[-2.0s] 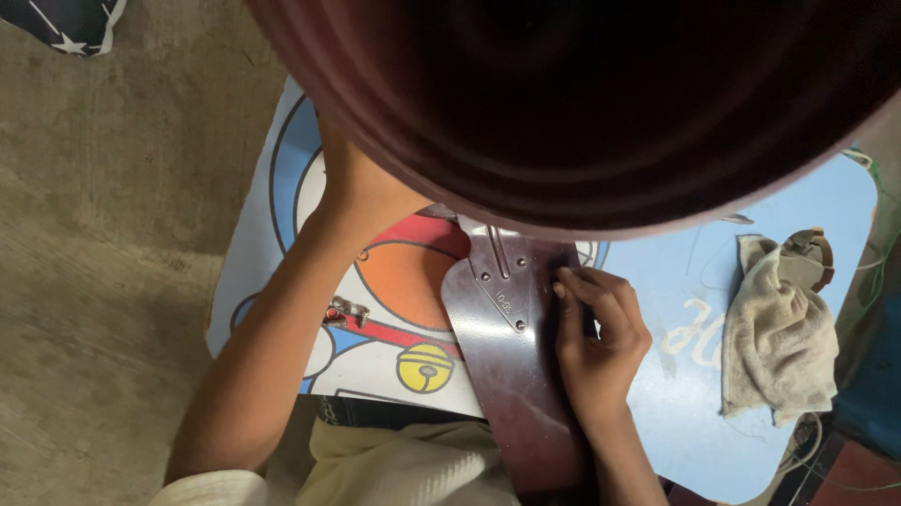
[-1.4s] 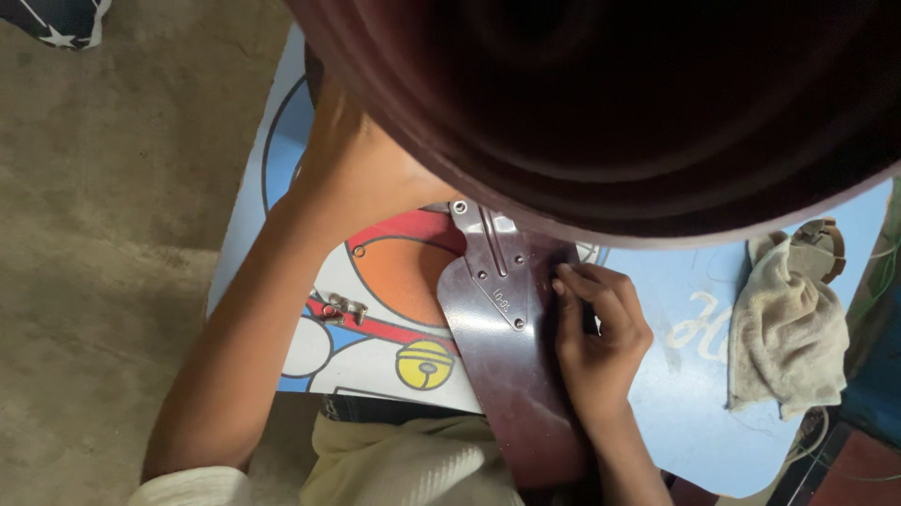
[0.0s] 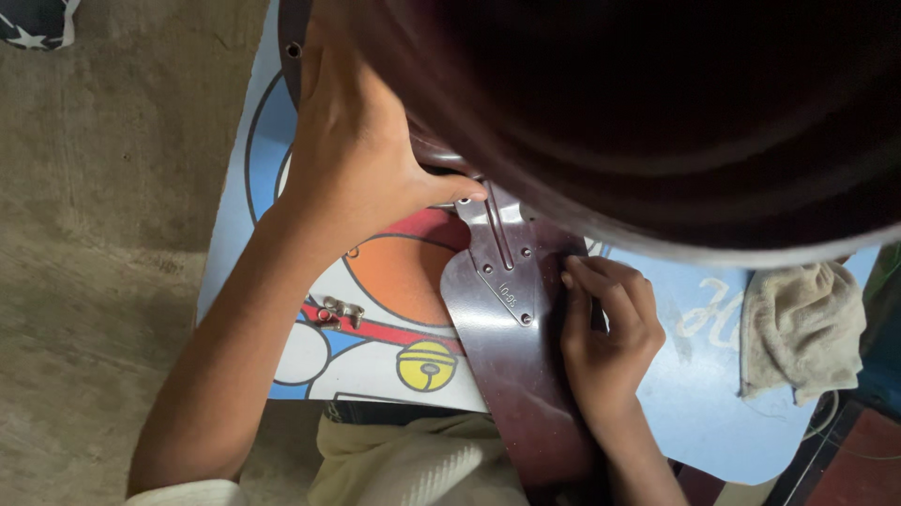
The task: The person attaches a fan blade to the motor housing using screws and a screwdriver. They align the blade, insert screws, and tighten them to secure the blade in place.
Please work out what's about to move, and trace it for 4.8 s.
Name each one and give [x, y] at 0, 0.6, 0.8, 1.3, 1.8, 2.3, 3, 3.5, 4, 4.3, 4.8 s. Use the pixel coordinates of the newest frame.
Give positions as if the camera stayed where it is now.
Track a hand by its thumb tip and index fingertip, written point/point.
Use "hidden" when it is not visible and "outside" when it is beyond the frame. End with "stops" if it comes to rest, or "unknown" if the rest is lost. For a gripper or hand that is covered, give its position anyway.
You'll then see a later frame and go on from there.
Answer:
maroon fan blade: [529, 371] [541, 369] [542, 371] [547, 370] [541, 375] [553, 381] stops
maroon fan motor housing: [458, 77] [456, 78] [453, 81] [443, 76] [448, 86] [461, 86] [466, 85] [457, 86] [459, 87] [458, 89] [445, 91]
blue-handled screwdriver: [656, 180] [656, 180] [656, 180] [656, 180] [656, 180] [656, 180] [656, 180] [630, 174] [774, 219] [735, 233] [710, 231]
small metal screw: hidden hidden hidden hidden hidden [535, 201] [528, 174] [529, 185] stops
left hand: [475, 189]/outside [476, 191]/outside [476, 196]/outside [473, 187]/outside [460, 152]/[397, 24] [466, 146]/[400, 19] [473, 145]/[415, 24] [469, 148]/[400, 18] [467, 154]/[385, 24] [466, 155]/[385, 23] [467, 157]/[376, 24]
right hand: [573, 279]/[573, 262] [534, 202]/[524, 181] [537, 199]/[516, 177] [527, 227]/[504, 203] [509, 189]/[507, 184] [508, 196]/[525, 178] [543, 194]/[531, 189] [571, 172]/[597, 168] [762, 239]/[767, 206] [803, 283]/[795, 262] [767, 266]/[771, 240]

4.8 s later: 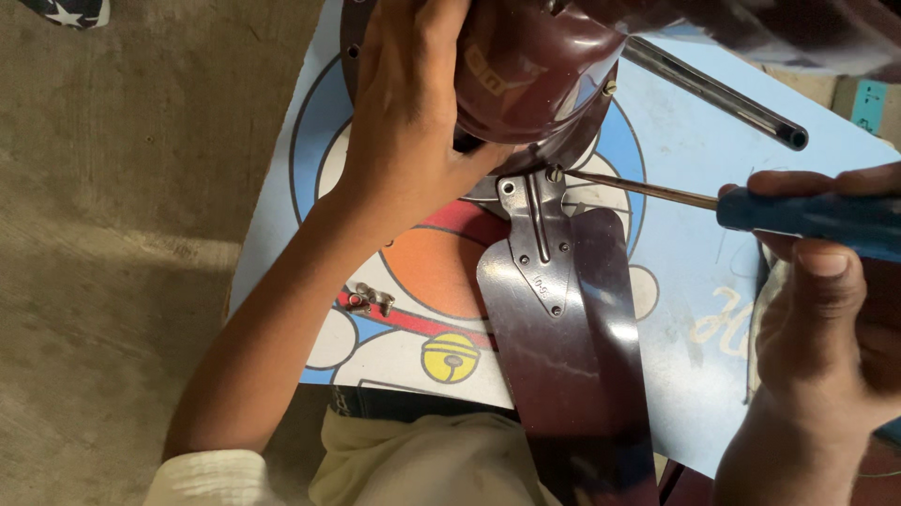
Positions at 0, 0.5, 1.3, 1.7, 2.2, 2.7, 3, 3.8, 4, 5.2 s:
blue-handled screwdriver: [749, 211] [749, 219] [735, 205] [688, 242] [719, 221] [730, 215] [725, 223] [710, 176] [741, 197] [724, 194]
left hand: [506, 139]/outside [510, 137]/[455, 3] [514, 132]/outside [508, 138]/outside [515, 135]/outside [509, 136]/[472, 0] [509, 134]/outside [512, 135]/outside [520, 130]/outside [510, 131]/[481, 1]
right hand: [813, 238]/[814, 216] [831, 249]/[794, 233] [793, 242]/[799, 228] [727, 299]/[730, 261] [739, 274]/[748, 247] [734, 276]/[734, 235] [744, 272]/[741, 228] [784, 210]/[756, 181] [753, 237]/[736, 186] [726, 191]/[724, 161]

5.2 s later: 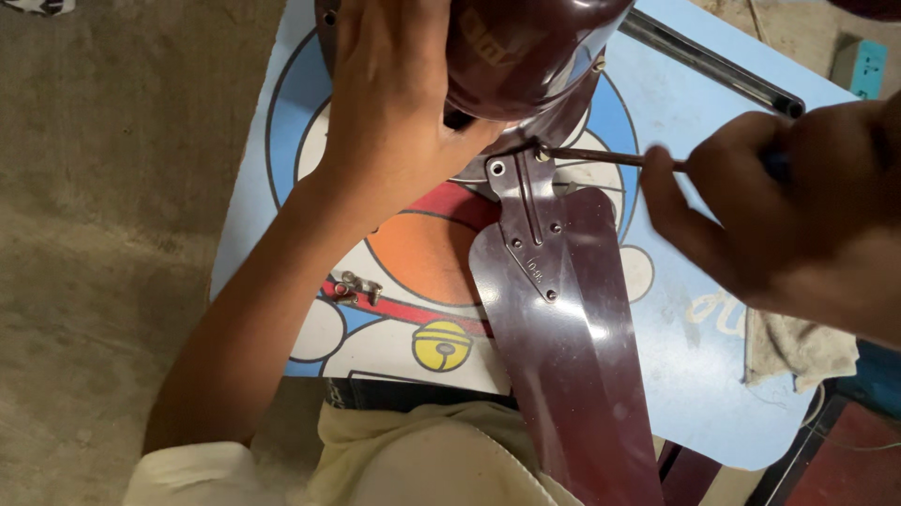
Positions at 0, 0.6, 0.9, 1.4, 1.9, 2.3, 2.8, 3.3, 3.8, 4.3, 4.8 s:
maroon fan blade: [567, 349] [567, 349] [567, 349] [567, 349] [567, 349] [567, 349] [567, 349] [567, 349] [539, 383] [531, 377] [535, 373]
blue-handled screwdriver: [711, 166] [702, 147] [688, 180] [702, 151] [702, 186] [692, 166] [680, 188] [643, 236] [613, 226] [563, 207] [575, 200]
small metal screw: [543, 153] [544, 152] [536, 149] [536, 148] [537, 154] [535, 148] [529, 158] [494, 180] hidden hidden hidden
right hand: [715, 165]/[712, 134] [724, 145]/[777, 139] [710, 210]/[679, 155] [722, 159]/[723, 137] [658, 178]/[679, 209] [676, 172]/[677, 167] [650, 215]/[655, 216] [594, 239]/[606, 254] [554, 224]/[516, 204] [509, 195]/[520, 170] [521, 199]/[526, 173]

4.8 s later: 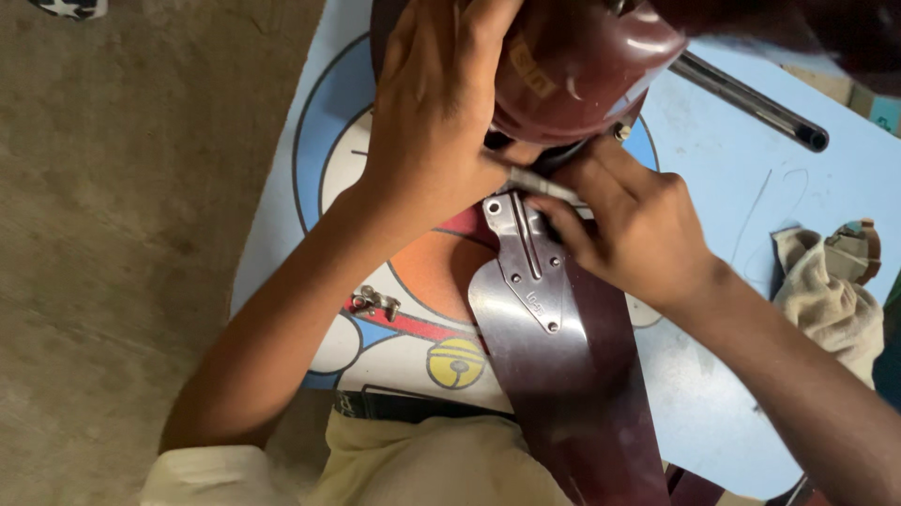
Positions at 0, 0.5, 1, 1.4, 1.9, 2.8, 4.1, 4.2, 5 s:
maroon fan blade: [574, 375] [580, 379] [580, 383] [594, 378] [600, 379] [621, 384] [619, 371] [622, 372] [591, 361]
maroon fan motor housing: [542, 73] [538, 75] [541, 73] [544, 65] [545, 80] [548, 63] [585, 51] [567, 40] [541, 56]
blue-handled screwdriver: [605, 208] [620, 228] [624, 234] [608, 234] [621, 237] [680, 203] [677, 187] [685, 199] [765, 223]
left hand: [531, 124]/outside [530, 124]/outside [534, 129]/outside [537, 132]/outside [551, 133]/outside [522, 145]/[516, 53] [557, 132]/[474, 8] [553, 131]/[492, 33] [561, 130]/outside
right hand: [551, 205]/[559, 180] [545, 208]/[550, 187] [567, 218]/[545, 183] [558, 217]/[556, 180] [585, 228]/[570, 200] [592, 198]/[580, 155] [601, 186]/[589, 166] [591, 185]/[582, 161] [728, 216]/[661, 173]

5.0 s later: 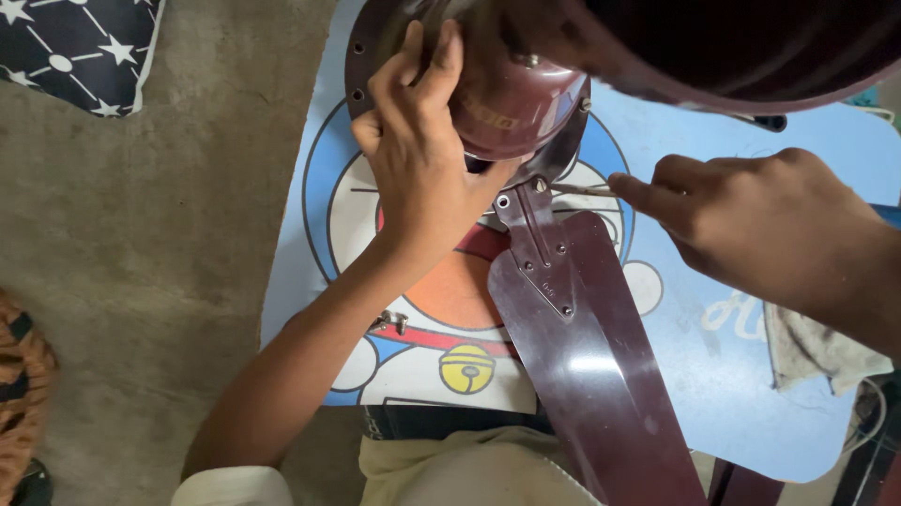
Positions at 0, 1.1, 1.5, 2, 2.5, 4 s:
maroon fan blade: [600, 361] [600, 361] [600, 361] [600, 361] [600, 361] [643, 350]
maroon fan motor housing: [486, 91] [485, 91] [512, 90] [517, 91] [522, 93] [493, 76]
blue-handled screwdriver: [732, 205] [701, 215] [666, 148] [699, 155] [685, 162] [683, 444]
small metal screw: [539, 184] [533, 185] [548, 181] [550, 184] [550, 189] [557, 177]
left hand: [524, 150]/[441, 47] [516, 146]/[446, 52] [539, 144]/[463, 64] [529, 156]/[470, 66] [526, 162]/[474, 67] [528, 149]/[454, 13]
right hand: [696, 204]/[627, 174] [617, 202]/[592, 156] [643, 188]/[624, 149] [658, 183]/[674, 187] [608, 201]/[603, 191] [639, 409]/[620, 366]

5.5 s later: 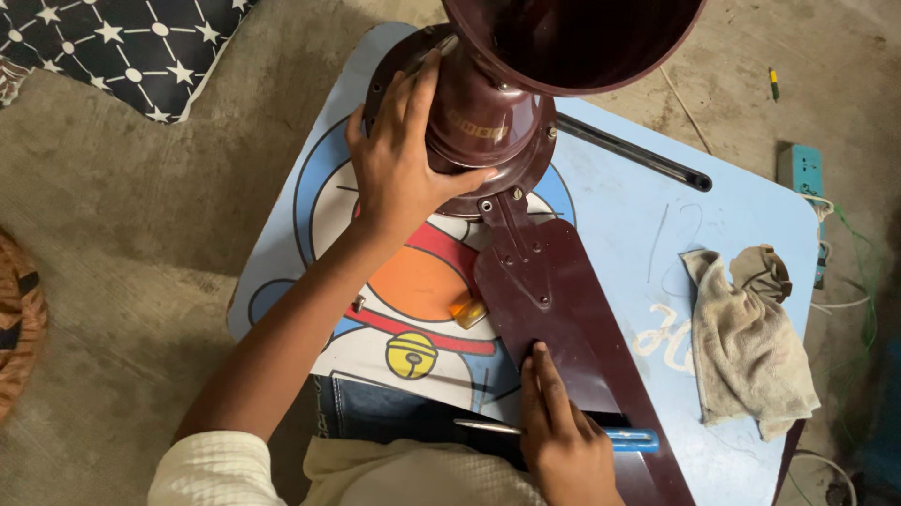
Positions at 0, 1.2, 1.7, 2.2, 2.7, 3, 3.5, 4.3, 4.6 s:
maroon fan blade: [577, 357] [563, 361] [569, 366] [566, 381] [577, 386] [594, 377] [597, 356] [622, 336] [616, 329]
blue-handled screwdriver: [563, 436] [627, 324] [629, 346] [631, 414] [662, 427] [655, 391] [681, 359] [727, 344] [744, 348]
yellow-handled screwdriver: [470, 311] [470, 311] [470, 311] [470, 311] [470, 311] [470, 311] [470, 311] [449, 319] [440, 322]
left hand: [494, 170]/[427, 62] [302, 319]/[303, 285] [295, 321]/[283, 295] [538, 443]/[517, 408] [526, 426]/[512, 437] [561, 423]/[534, 438] [580, 420]/[577, 411] [455, 355]/[436, 332] [436, 360]/[415, 328]
right hand: [550, 401]/[532, 357] [612, 324]/[618, 297] [616, 339]/[624, 310] [600, 347]/[605, 327] [634, 363]/[638, 342] [648, 374]/[649, 346] [681, 360]/[686, 338] [728, 337]/[726, 326] [756, 341]/[750, 338]

